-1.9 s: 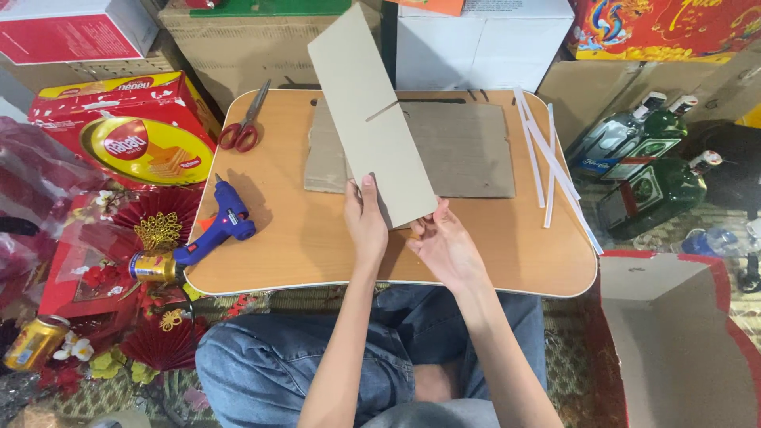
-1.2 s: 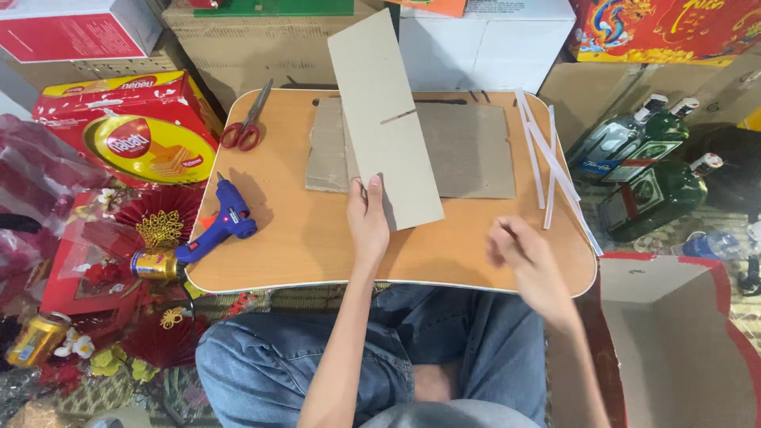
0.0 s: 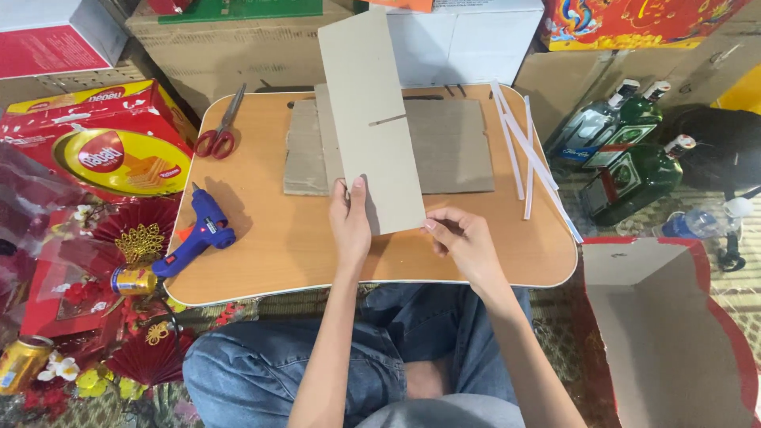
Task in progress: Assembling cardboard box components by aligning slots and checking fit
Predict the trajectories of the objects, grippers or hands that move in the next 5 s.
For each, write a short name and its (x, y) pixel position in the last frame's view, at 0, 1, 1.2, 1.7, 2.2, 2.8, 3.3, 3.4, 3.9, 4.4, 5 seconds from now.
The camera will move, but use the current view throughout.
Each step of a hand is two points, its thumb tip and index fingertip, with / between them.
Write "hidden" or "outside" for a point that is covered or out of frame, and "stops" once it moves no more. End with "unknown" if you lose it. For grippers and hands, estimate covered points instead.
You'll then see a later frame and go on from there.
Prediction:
slotted cardboard strip: (370, 124) (371, 124) (369, 122) (381, 128) (385, 129) (384, 130) (395, 134) (397, 137) (395, 135) (401, 140) (395, 135)
left hand: (358, 179)/(364, 193) (357, 180)/(364, 190) (358, 179)/(367, 191) (364, 179)/(371, 193) (369, 182)/(374, 196) (369, 181)/(374, 196) (374, 184)/(377, 199) (374, 185)/(378, 198) (374, 185)/(378, 198) (377, 185)/(379, 199) (373, 186)/(371, 203)
right hand: (426, 222)/(423, 219) (427, 223)/(427, 226) (424, 217)/(423, 226) (428, 225)/(432, 231) (435, 233)/(432, 235) (438, 235)/(431, 236) (440, 244)/(432, 244) (438, 247)/(434, 246) (439, 243)/(430, 243) (441, 248)/(440, 251) (548, 295)/(548, 317)

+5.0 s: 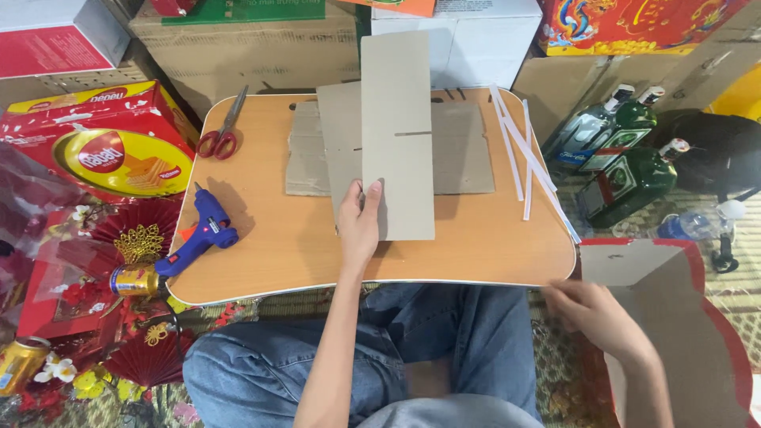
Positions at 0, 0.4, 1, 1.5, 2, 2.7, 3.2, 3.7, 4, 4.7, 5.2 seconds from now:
slotted cardboard strip: (396, 136) (395, 137) (398, 138) (405, 145) (431, 120) (463, 111) (429, 117) (403, 159) (412, 146) (461, 116) (472, 118)
left hand: (375, 186)/(373, 203) (374, 186)/(374, 200) (376, 187)/(374, 202) (376, 191)/(377, 197) (386, 189)/(395, 200) (401, 211)/(404, 207) (401, 226)/(399, 226) (392, 215)/(388, 217) (376, 207)/(380, 216) (408, 219)/(411, 219) (408, 221)/(409, 220)
right hand: (547, 293)/(547, 315) (558, 296)/(559, 297) (572, 304)/(570, 265) (483, 231)/(479, 220) (455, 220)/(451, 210) (466, 212)/(466, 212) (465, 212)/(461, 208) (499, 209)/(482, 205) (488, 208)/(474, 204) (471, 215)/(473, 209) (471, 214)/(477, 212)

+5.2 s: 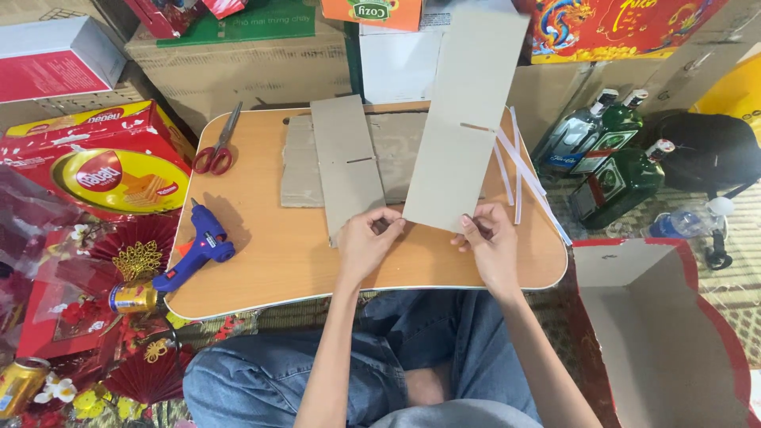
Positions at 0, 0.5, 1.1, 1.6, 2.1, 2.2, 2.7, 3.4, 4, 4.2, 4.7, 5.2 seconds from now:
slotted cardboard strip: (461, 125) (443, 134) (373, 172) (366, 183) (370, 185) (373, 188) (410, 201) (180, 68) (257, 175) (266, 187) stops
slotted cardboard strip: (346, 163) (346, 163) (346, 163) (346, 163) (346, 163) (346, 163) (346, 163) (346, 163) (346, 163) (298, 185) (284, 169) (351, 129)
left hand: (403, 227)/(403, 226) (381, 217)/(385, 219) (350, 185)/(361, 200) (283, 132)/(271, 111) (277, 133)/(258, 102) (266, 135)/(263, 115) (280, 173)/(284, 186) (157, 194)/(161, 199) (256, 245)/(251, 235) (264, 261)/(221, 232) (334, 247)/(330, 215) (501, 313)/(462, 251)
right hand: (465, 218)/(470, 216) (452, 227)/(460, 224) (458, 224)/(450, 223) (458, 223)/(446, 226) (453, 231)/(450, 238) (473, 223)/(468, 228) (508, 209)/(504, 218) (418, 221)/(431, 201) (352, 224)/(377, 192) (339, 223)/(381, 190) (351, 195)/(353, 198) (419, 155)/(409, 165)

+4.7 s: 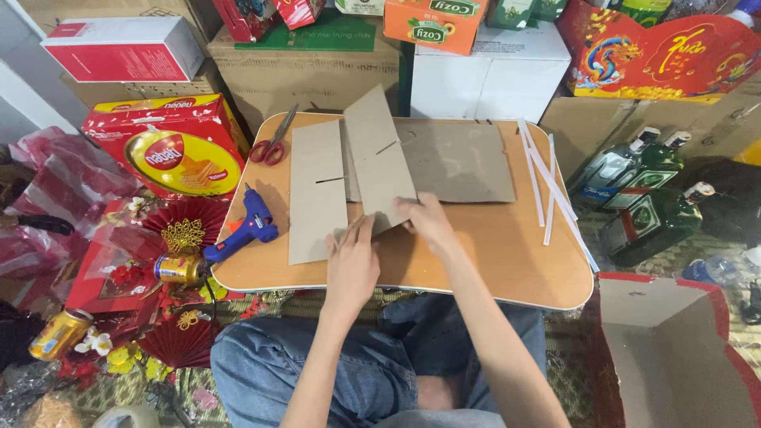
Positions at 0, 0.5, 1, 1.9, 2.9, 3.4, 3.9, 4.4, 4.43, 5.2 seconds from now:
slotted cardboard strip: (378, 156) (444, 126) (502, 126) (479, 135) (463, 138) (480, 138) (463, 144) (458, 143) (458, 145) (444, 149)
left hand: (373, 247)/(373, 217) (529, 335)/(495, 268) (496, 292)/(495, 309) (415, 237)/(416, 232) (416, 237)/(417, 237) (411, 232)/(421, 235) (419, 243)/(427, 248) (426, 243)/(423, 246) (427, 243)/(424, 246) (431, 252)/(421, 258)
right hand: (395, 200)/(395, 204) (466, 169)/(455, 178) (493, 212)/(491, 195) (452, 220)/(455, 211) (451, 222)/(453, 214) (460, 221)/(461, 215) (461, 221)/(462, 214) (458, 222)/(458, 215) stops

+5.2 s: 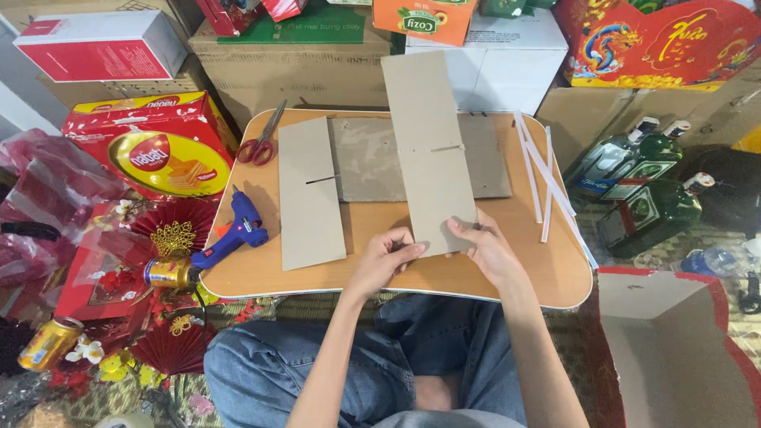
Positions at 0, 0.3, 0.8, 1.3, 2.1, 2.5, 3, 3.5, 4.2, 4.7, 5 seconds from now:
slotted cardboard strip: (429, 151) (420, 163) (419, 167) (437, 155) (458, 144) (458, 144) (464, 145) (459, 157) (458, 166) stops
left hand: (424, 251)/(414, 258) (419, 249)/(412, 261) (417, 261)/(420, 270) (381, 232)/(397, 240) (429, 244)/(420, 247) (411, 229)/(411, 237) (420, 237)/(414, 237) (412, 233)/(411, 236) (418, 235)/(409, 231) (420, 235)/(411, 234) (423, 239)/(411, 227)

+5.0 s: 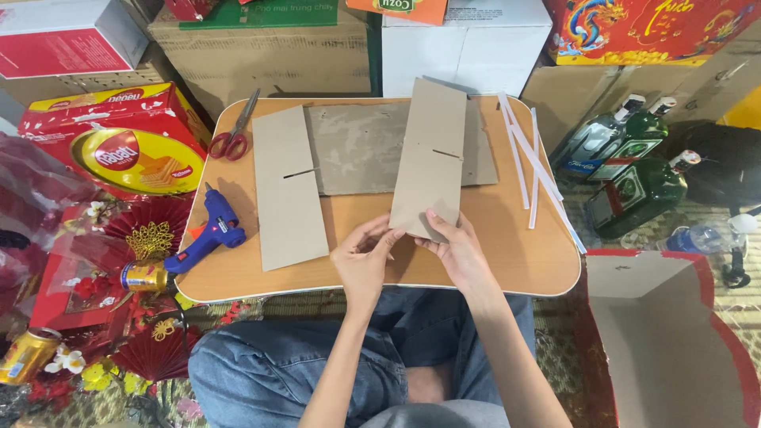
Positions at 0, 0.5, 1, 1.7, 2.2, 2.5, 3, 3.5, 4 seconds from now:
slotted cardboard strip: (432, 152) (427, 156) (432, 144) (433, 139) (428, 151) (432, 159) (434, 155) (435, 148) (465, 129)
left hand: (402, 230)/(389, 218) (394, 229)/(387, 227) (379, 219)/(388, 245) (393, 227)/(388, 224) (383, 222)/(388, 232) (387, 223)/(391, 233) (396, 231)/(397, 234) (391, 231)/(395, 234) (389, 226)/(387, 224)

